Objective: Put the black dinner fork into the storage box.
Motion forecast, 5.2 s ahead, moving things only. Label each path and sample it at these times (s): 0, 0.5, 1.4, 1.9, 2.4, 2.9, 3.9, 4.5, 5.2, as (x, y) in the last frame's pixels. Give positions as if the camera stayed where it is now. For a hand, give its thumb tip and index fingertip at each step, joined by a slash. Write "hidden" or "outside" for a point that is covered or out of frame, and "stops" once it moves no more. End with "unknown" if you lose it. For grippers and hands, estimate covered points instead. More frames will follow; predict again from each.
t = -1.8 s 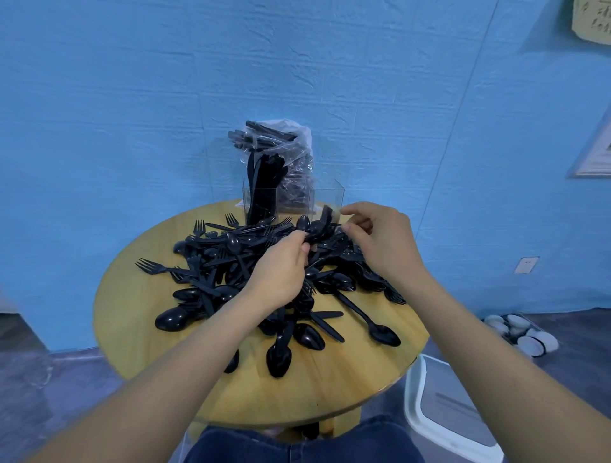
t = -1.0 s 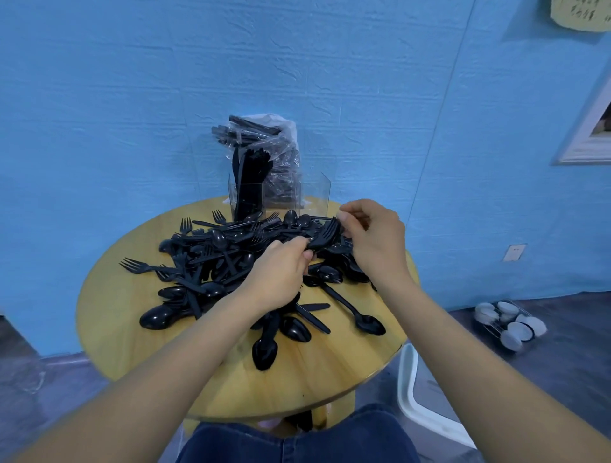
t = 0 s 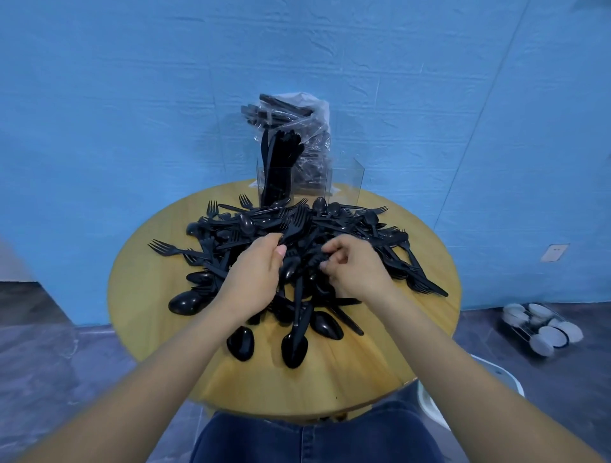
bunch of black plastic forks: (291, 229) (305, 212) (373, 217) (386, 232) (381, 236) (370, 226) (377, 223) (369, 220) (376, 200)
black plastic fork: hidden hidden hidden hidden (415, 276) (415, 276) (406, 274) (429, 252) (403, 202)
left hand: (284, 241)/(281, 257) (297, 225)/(299, 239) (362, 229)/(356, 245) (373, 245)/(368, 259) (370, 248)/(365, 262) (358, 238)/(355, 252) (365, 234)/(362, 245) (358, 233)/(355, 245) (359, 209)/(354, 215)
right hand: (320, 260)/(320, 250) (349, 212)/(349, 202) (409, 205)/(394, 216) (397, 288)/(410, 267) (423, 265)/(418, 263) (440, 231)/(438, 231) (392, 275)/(401, 271) (423, 263)/(431, 260) (392, 214)/(400, 215)

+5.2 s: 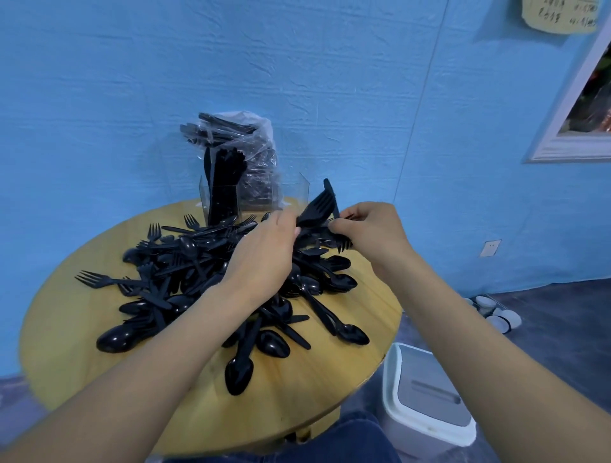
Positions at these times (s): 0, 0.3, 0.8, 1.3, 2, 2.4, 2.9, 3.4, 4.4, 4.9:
bunch of black plastic forks: (311, 214) (295, 225) (298, 234) (284, 232) (304, 239) (267, 224) (260, 215) (258, 197) (248, 161) (253, 148)
black plastic fork: (336, 214) (313, 215) (321, 210) (338, 209) (308, 275) (314, 251) (280, 231) hidden hidden hidden
left hand: (295, 223)/(293, 230) (287, 241)/(281, 253) (292, 248)/(281, 258) (274, 247)/(260, 260) (292, 248)/(280, 256) (261, 239)/(251, 251) (261, 225)/(265, 240) (261, 209)/(261, 225) (253, 180)/(256, 187) (260, 170)/(264, 170)
right hand: (329, 226)/(335, 226) (304, 225)/(310, 233) (314, 220)/(317, 226) (328, 222)/(327, 231) (305, 265)/(307, 259) (332, 244)/(326, 244) (282, 257)/(279, 247) (261, 247)/(260, 231) (259, 156)/(256, 158) (258, 142)/(256, 141)

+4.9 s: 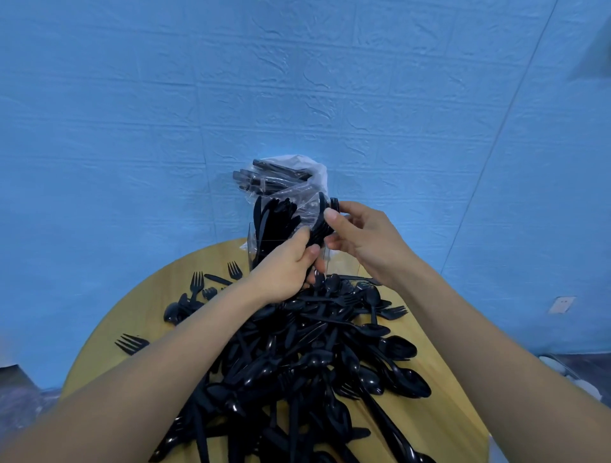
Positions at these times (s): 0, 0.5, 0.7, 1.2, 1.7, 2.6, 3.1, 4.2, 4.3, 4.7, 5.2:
bunch of black plastic forks: (320, 227) (328, 205) (340, 206) (307, 242) stops
second bunch of black plastic forks: hidden hidden hidden hidden hidden hidden (354, 255) (352, 271) (355, 271) (374, 267) (376, 264)
black plastic fork: (365, 279) (365, 279) (365, 279) (365, 279) (365, 279) (383, 257) (369, 277) hidden hidden hidden hidden
black plastic fork: (387, 313) (387, 313) (387, 313) (387, 313) (387, 313) (387, 313) (387, 313) (386, 309) (389, 304) (406, 285) (398, 280)
left hand: (320, 242)/(324, 239) (309, 218)/(309, 202) (292, 241)/(296, 224) (290, 258)/(302, 231) (317, 267)/(321, 254) (337, 289)/(333, 291) (350, 260)/(355, 276) (343, 277)/(353, 285) (346, 277)/(354, 284) (365, 275)/(374, 282) (366, 275)/(383, 285)
right hand: (322, 214)/(319, 210) (351, 182)/(351, 186) (365, 187)/(365, 192) (312, 218)/(319, 206) (372, 236)/(373, 232) (401, 266)/(398, 267) (379, 267)/(389, 265) (394, 304)/(397, 305) (403, 298)/(407, 300) (428, 265)/(433, 264) (409, 248)/(417, 249)

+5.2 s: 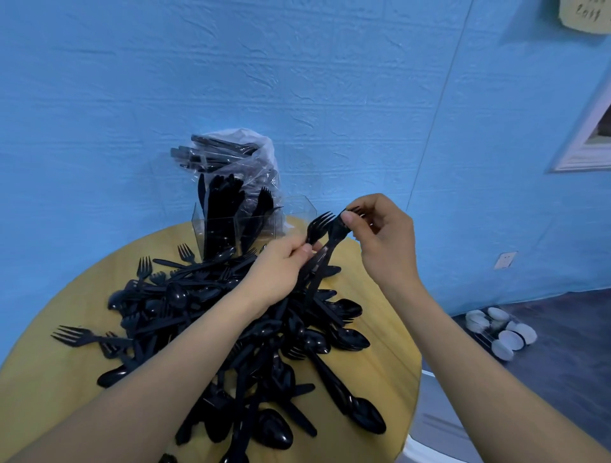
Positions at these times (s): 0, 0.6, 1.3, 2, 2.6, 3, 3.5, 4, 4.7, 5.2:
second bunch of black plastic forks: (315, 232) (291, 264) (288, 281) (305, 268) (312, 288) (265, 304) (258, 308) (259, 306) (257, 303) (258, 292)
black plastic fork: hidden hidden (342, 313) (342, 291) (317, 288) hidden hidden hidden hidden hidden
left hand: (306, 243)/(322, 252) (286, 275)/(304, 281) (282, 295)/(294, 302) (298, 282)/(317, 281) (301, 299)/(324, 311) (256, 315)/(275, 318) (251, 320)/(252, 350) (251, 317)/(250, 348) (247, 316)/(249, 345) (249, 306)/(254, 332)
right hand: (342, 213)/(346, 212) (337, 256)/(335, 244) (358, 296)/(370, 299) (370, 257)/(367, 254) (319, 276)/(324, 263) (345, 330)/(339, 321) (327, 351)/(312, 341) (314, 337)/(305, 322) (305, 338)/(300, 332) (303, 325)/(297, 325)

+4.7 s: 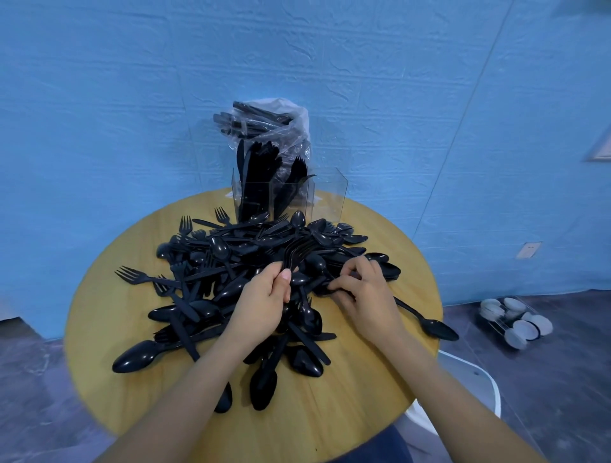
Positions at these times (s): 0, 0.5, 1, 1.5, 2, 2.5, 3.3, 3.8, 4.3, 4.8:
second bunch of black plastic forks: (295, 256) (297, 247) (290, 221) (328, 237) (287, 246) (311, 254) (281, 272) (296, 260) (317, 270) (282, 275)
black plastic fork: hidden hidden (304, 322) (304, 322) (304, 322) (304, 322) (304, 322) (351, 261) (325, 272) hidden
left hand: (286, 267)/(287, 291) (288, 258)/(292, 282) (281, 231)/(296, 237) (321, 245)/(332, 259) (277, 255)/(287, 268) (303, 266)/(309, 283) (270, 286)/(285, 277) (286, 267)/(301, 263) (307, 278)/(323, 276) (275, 285)/(288, 291)
right hand: (333, 295)/(330, 288) (334, 280)/(330, 278) (362, 244)/(357, 244) (365, 249)/(358, 245) (336, 269)/(328, 263) (323, 249)/(328, 249) (312, 295)/(318, 299) (368, 223)/(372, 226) (331, 238)/(337, 243) (344, 278)/(342, 269)

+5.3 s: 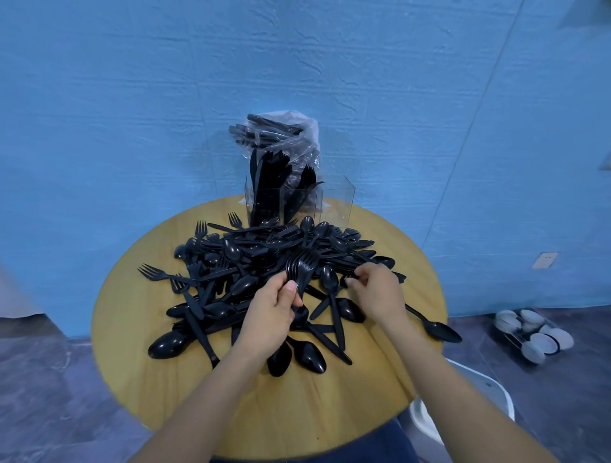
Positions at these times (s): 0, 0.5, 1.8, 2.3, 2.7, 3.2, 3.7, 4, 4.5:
second bunch of black plastic forks: (300, 269) (300, 269) (298, 210) (327, 167) (302, 187) stops
left hand: (291, 280)/(295, 272) (290, 277)/(296, 278) (288, 215)/(304, 222) (282, 202)/(290, 180) (279, 209)/(291, 187) (264, 228)/(268, 205) (209, 306)/(203, 289) (224, 320)/(216, 295) (239, 321)/(233, 298)
right hand: (349, 277)/(353, 275) (335, 290)/(346, 289) (294, 199)/(292, 193) (344, 149)/(343, 148) (312, 159)/(308, 154) (294, 198)/(295, 190) (248, 333)/(258, 291) (284, 323)/(283, 297) (252, 330)/(252, 301)

